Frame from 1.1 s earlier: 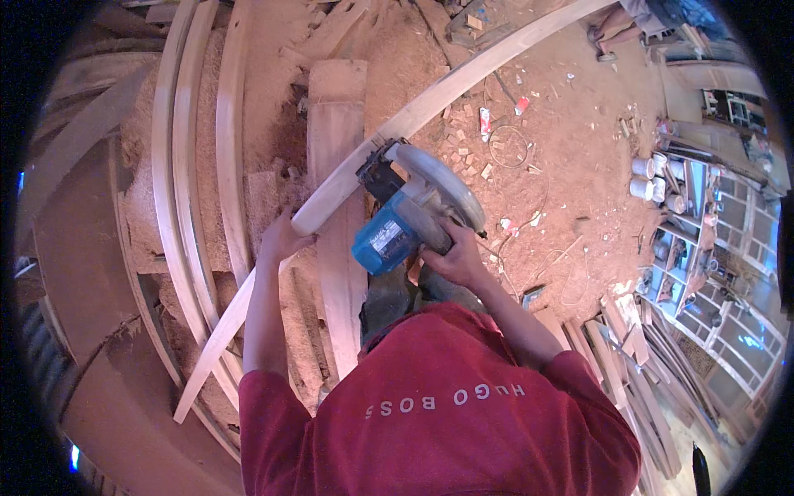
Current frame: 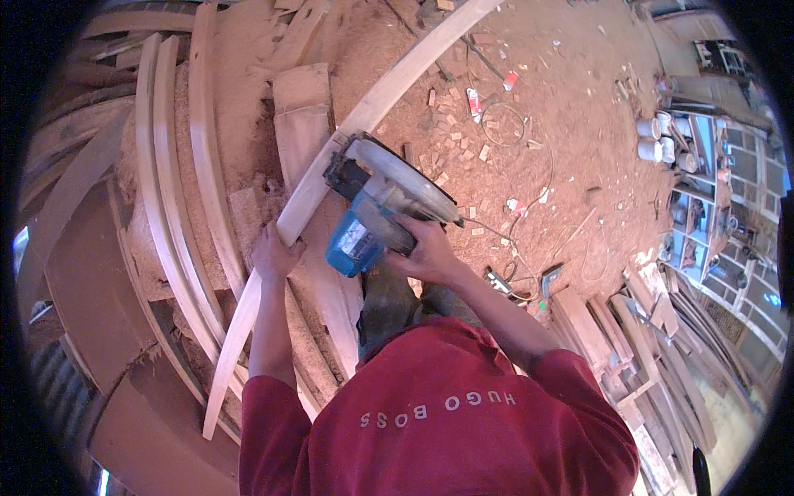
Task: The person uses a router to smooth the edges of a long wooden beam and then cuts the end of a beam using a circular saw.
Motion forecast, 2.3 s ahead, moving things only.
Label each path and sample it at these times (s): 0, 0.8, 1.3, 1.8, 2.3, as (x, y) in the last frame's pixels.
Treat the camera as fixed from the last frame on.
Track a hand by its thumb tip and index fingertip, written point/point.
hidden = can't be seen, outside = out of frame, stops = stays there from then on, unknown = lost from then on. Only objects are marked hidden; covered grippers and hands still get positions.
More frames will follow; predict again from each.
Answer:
blue circular saw: (387, 205) (379, 200) (379, 199) (395, 182) (406, 154)
long curved wooden beam: (337, 149) (341, 129) (337, 123) (352, 89) (327, 92)
left hand: (300, 245)/(274, 223) (294, 244)/(270, 223) (291, 244)/(268, 225) (290, 206)/(266, 184) (285, 179)/(258, 158)
right hand: (390, 255)/(390, 217) (376, 255)/(375, 220) (372, 259)/(370, 222) (393, 240)/(395, 204) (409, 210)/(414, 174)

